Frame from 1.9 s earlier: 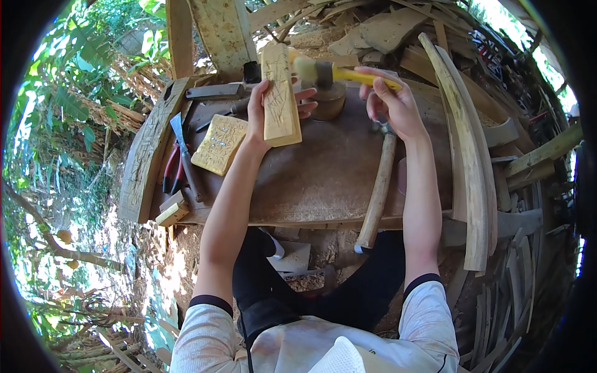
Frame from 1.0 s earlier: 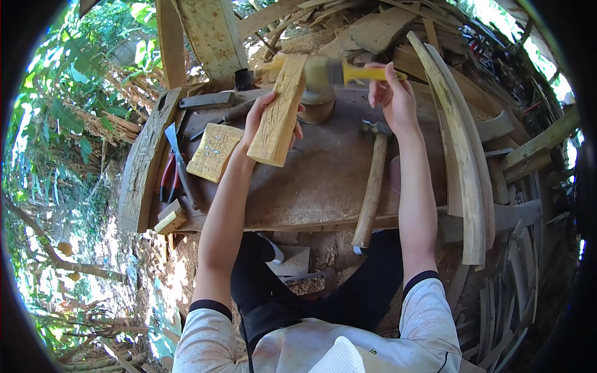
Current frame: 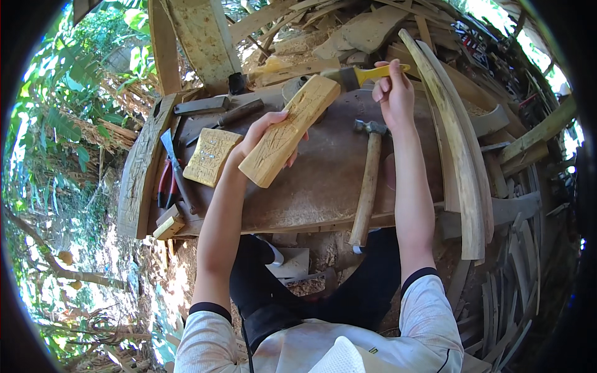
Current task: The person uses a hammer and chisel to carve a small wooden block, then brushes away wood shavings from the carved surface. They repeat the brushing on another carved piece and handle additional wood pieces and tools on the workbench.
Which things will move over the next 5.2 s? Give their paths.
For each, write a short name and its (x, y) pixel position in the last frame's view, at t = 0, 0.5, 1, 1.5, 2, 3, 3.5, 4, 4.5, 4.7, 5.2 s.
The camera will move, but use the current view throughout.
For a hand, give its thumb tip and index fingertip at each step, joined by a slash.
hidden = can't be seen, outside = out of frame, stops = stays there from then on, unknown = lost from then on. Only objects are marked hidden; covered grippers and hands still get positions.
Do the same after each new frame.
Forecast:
long rectangular wooden block: (290, 131) (292, 133) (292, 134) (292, 138) (290, 137) (290, 136) (273, 103) (254, 108) (273, 118) stops
yellow-handled paintbrush: (365, 76) (367, 75) (366, 80) (363, 78) (365, 82) (371, 86) (370, 82) (317, 113) (325, 81) (328, 82) (335, 80)
left hand: (283, 110)/(308, 131) (287, 113)/(312, 129) (289, 115)/(313, 131) (291, 117)/(314, 135) (288, 117)/(312, 133) (286, 116)/(312, 129) (273, 94)/(285, 95) (240, 88)/(275, 89) (262, 93)/(290, 106) (266, 94)/(294, 109) (265, 93)/(295, 107)
right hand: (401, 61)/(379, 63) (406, 63)/(382, 63) (407, 63)/(382, 66) (407, 61)/(382, 68) (408, 61)/(384, 68) (410, 62)/(385, 68) (405, 61)/(380, 67) (349, 83)/(328, 90) (356, 70)/(337, 72) (361, 70)/(344, 71) (366, 68)/(347, 71)

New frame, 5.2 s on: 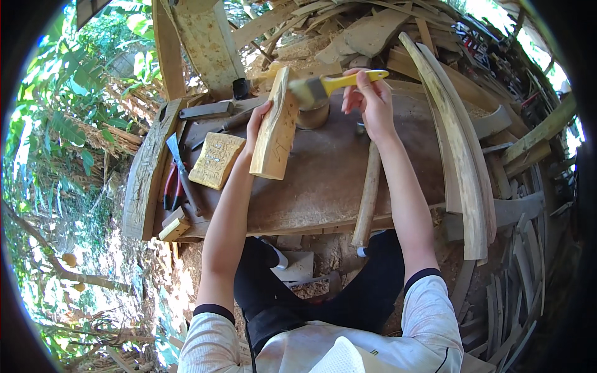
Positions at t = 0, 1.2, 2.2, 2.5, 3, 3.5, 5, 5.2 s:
long rectangular wooden block: (276, 124) (253, 115) (264, 117) (274, 122) (276, 124) (285, 132) (285, 139) (289, 128)
yellow-handled paintbrush: (334, 85) (314, 121) (310, 99) (333, 73) (342, 76) (349, 81) (355, 89) (364, 83)
left hand: (266, 99)/(296, 112) (234, 98)/(259, 94) (247, 97)/(276, 102) (260, 100)/(291, 111) (266, 102)/(294, 116) (277, 109)/(304, 125) (283, 116)/(310, 123) (278, 107)/(309, 116)
right hand: (364, 72)/(345, 76) (340, 85)/(316, 98) (344, 83)/(319, 87) (361, 71)/(340, 69) (371, 68)/(351, 68) (383, 65)/(364, 69) (380, 67)/(366, 75) (387, 67)/(372, 73)

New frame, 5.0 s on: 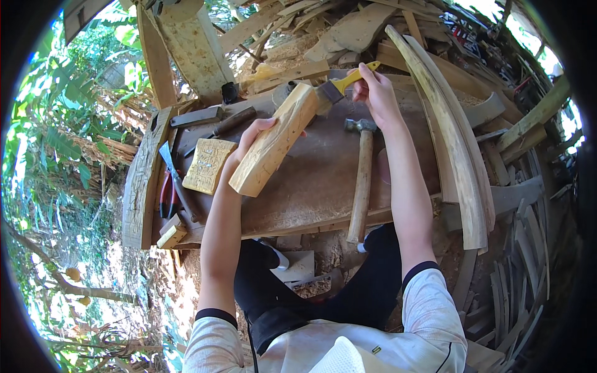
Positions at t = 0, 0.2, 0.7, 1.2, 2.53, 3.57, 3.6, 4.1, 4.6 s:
long rectangular wooden block: (275, 140) (279, 129) (260, 122) (268, 127) (253, 120) (266, 124) (270, 124) (269, 129) (275, 128)
yellow-handled paintbrush: (342, 85) (351, 79) (319, 105) (318, 71) (309, 99) (310, 103) (322, 108) (315, 70) (317, 97)
left hand: (272, 117)/(300, 122) (266, 108)/(298, 115) (247, 96)/(275, 101) (256, 99)/(281, 113) (224, 100)/(251, 94) (240, 99)/(267, 103) (245, 98)/(271, 104) (256, 102)/(280, 110) (260, 101)/(284, 112)
right hand: (366, 62)/(353, 70) (373, 61)/(359, 68) (343, 75)/(325, 86) (346, 65)/(325, 69) (337, 76)/(315, 86) (332, 74)/(309, 86) (337, 74)/(313, 86) (342, 67)/(321, 71) (344, 69)/(321, 77)

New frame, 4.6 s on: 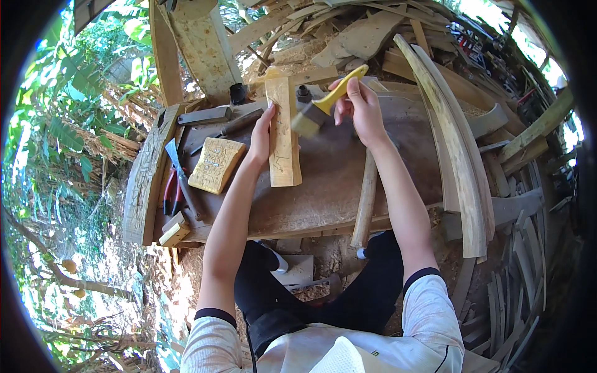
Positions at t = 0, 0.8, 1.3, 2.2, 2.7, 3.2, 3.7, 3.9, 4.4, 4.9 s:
long rectangular wooden block: (284, 131) (293, 150) (303, 151) (294, 154) (300, 152) (288, 137) (289, 134) (277, 129) (268, 123) (289, 112)
yellow-handled paintbrush: (327, 103) (349, 75) (370, 89) (357, 89) (369, 92) (345, 81) (338, 84) (317, 113) (327, 112) (374, 80)
left hand: (271, 104)/(294, 116) (298, 119)/(307, 138) (304, 122)/(313, 141) (301, 126)/(308, 146) (304, 123)/(311, 143) (282, 107)/(301, 125) (277, 105)/(298, 120) (259, 103)/(279, 106) (245, 102)/(264, 100) (301, 117)/(290, 105)
right hand: (355, 77)/(332, 84) (386, 69)/(362, 70) (396, 69)/(371, 77) (388, 70)/(364, 79) (391, 68)/(370, 77) (374, 71)/(352, 72) (367, 73)/(345, 74) (344, 85)/(323, 92) (350, 81)/(329, 92) (398, 76)/(387, 75)

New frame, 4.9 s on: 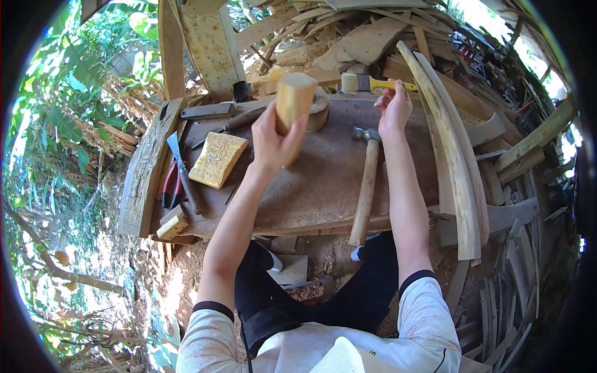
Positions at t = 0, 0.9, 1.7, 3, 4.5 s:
long rectangular wooden block: (294, 110) (318, 153) stops
yellow-handled paintbrush: (377, 84) (367, 87) (364, 89) (347, 75) (337, 98)
square carved wooden block: (218, 159) (218, 159) (227, 151) (288, 97) (298, 92)
left hand: (305, 116)/(295, 104) (341, 165)/(339, 137) (235, 171)/(207, 137) (264, 94)/(296, 87) (281, 101)/(303, 99)
right hand: (400, 81)/(389, 79) (385, 78)/(377, 80) (377, 78)/(372, 84) (369, 75)/(357, 72) (369, 83)/(352, 79)

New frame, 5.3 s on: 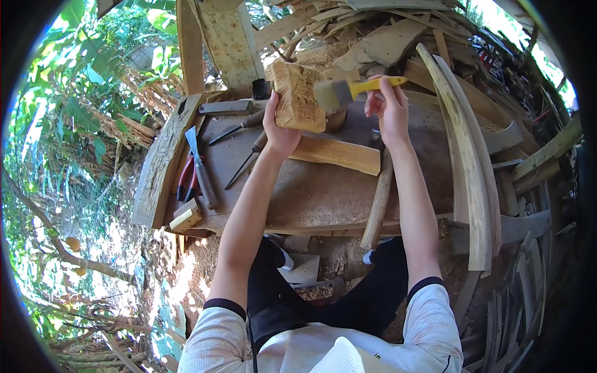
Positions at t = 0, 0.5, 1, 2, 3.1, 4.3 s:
yellow-handled paintbrush: (357, 89) (359, 89) (363, 81) (385, 84) (376, 79) (359, 101)
square carved wooden block: (298, 98) (293, 96) (297, 100) (330, 113) (329, 113) (319, 104)
left hand: (271, 92)/(303, 84) (261, 94)/(293, 80) (271, 90)/(312, 84) (312, 105)/(333, 112) (321, 107)/(334, 110) (293, 94)/(320, 93)
right hand: (382, 79)/(368, 80) (378, 81)/(365, 82) (389, 77)/(375, 76) (413, 77)/(401, 78) (404, 76)/(391, 73) (384, 79)/(371, 83)

